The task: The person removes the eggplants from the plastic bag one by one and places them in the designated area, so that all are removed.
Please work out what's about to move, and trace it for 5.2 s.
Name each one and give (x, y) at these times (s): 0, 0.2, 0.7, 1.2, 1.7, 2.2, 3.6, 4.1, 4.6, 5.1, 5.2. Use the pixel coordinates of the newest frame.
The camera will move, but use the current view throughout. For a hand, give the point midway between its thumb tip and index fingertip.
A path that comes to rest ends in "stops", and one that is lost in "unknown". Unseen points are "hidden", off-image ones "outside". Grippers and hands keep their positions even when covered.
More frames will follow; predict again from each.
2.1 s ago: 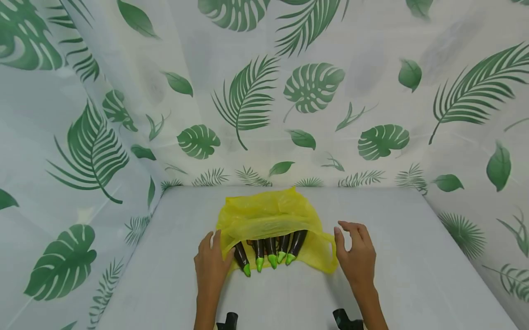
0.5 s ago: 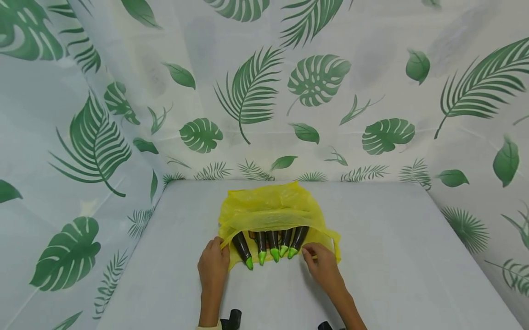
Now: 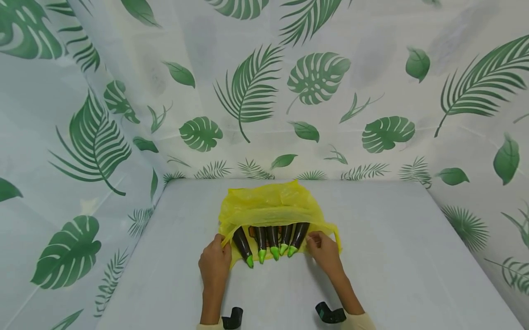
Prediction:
dark purple eggplant with green stem: (300, 233) (300, 233) (300, 233) (300, 232) (300, 232) (299, 237) (297, 259) (304, 247) (318, 229) (340, 215) (345, 214)
right hand: (316, 236) (317, 232) (314, 228) (309, 232) (308, 232) (309, 233) (305, 254) (311, 240) (327, 224) (351, 209) (355, 208)

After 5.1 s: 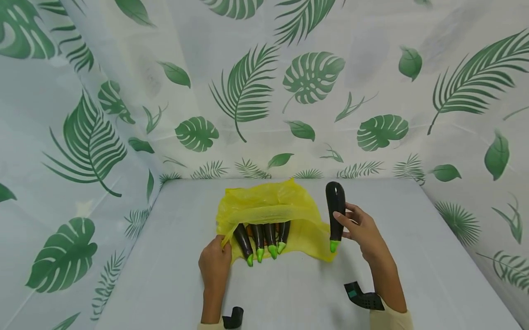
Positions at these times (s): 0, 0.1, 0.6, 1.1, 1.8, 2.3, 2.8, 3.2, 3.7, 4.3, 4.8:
dark purple eggplant with green stem: (336, 213) (341, 211) (352, 211) (354, 217) (354, 226) (353, 227) (352, 223) (353, 222) stops
right hand: (347, 207) (351, 205) (363, 207) (364, 214) (363, 223) (364, 224) (363, 220) (364, 220) (364, 217) (365, 218) (370, 217)

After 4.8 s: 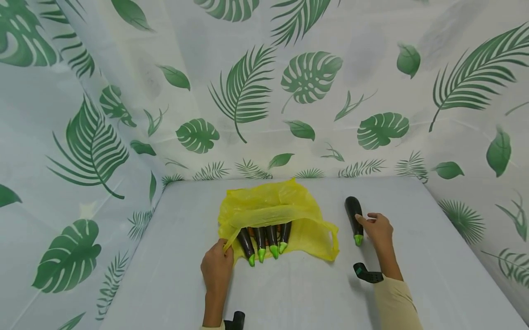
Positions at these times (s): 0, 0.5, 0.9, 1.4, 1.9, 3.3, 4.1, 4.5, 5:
right hand: (372, 216) (371, 199) (349, 201) (315, 245) (305, 245) (299, 229) stops

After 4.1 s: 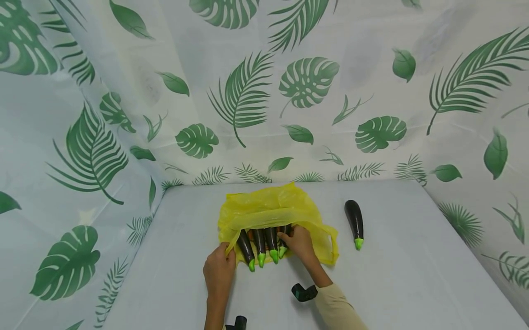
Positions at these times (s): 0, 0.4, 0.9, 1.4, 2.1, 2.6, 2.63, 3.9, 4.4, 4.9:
dark purple eggplant with green stem: (284, 236) (285, 235) (288, 234) (289, 236) (289, 239) (286, 245) (286, 245) (277, 255) (270, 264) (274, 256)
right hand: (292, 236) (293, 236) (295, 235) (298, 239) (299, 241) (297, 246) (296, 247) (289, 260) (282, 265) (287, 260)

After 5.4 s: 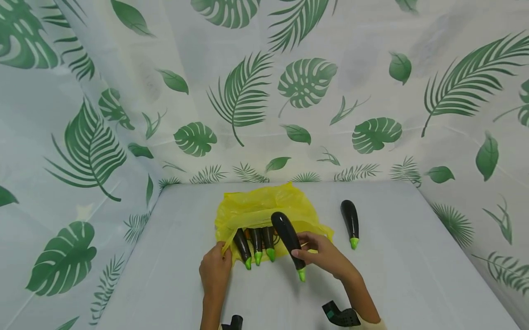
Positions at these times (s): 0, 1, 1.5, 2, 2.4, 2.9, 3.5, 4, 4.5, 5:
dark purple eggplant with green stem: (289, 241) (335, 222) (349, 222) (360, 220) (367, 222) (368, 225) (367, 224) stops
right hand: (302, 244) (346, 224) (359, 223) (371, 224) (376, 225) (379, 228) (378, 227) stops

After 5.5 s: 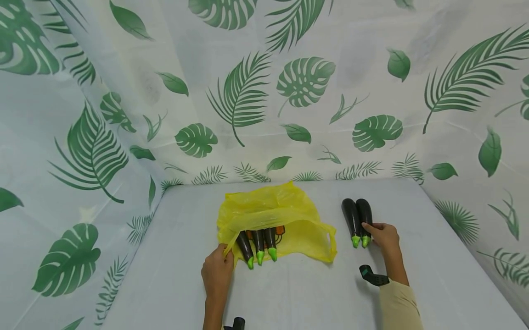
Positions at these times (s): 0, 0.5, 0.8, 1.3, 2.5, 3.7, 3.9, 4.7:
right hand: (377, 225) (380, 221) (380, 218) (356, 210) (295, 242) (285, 237) (284, 236) (278, 239)

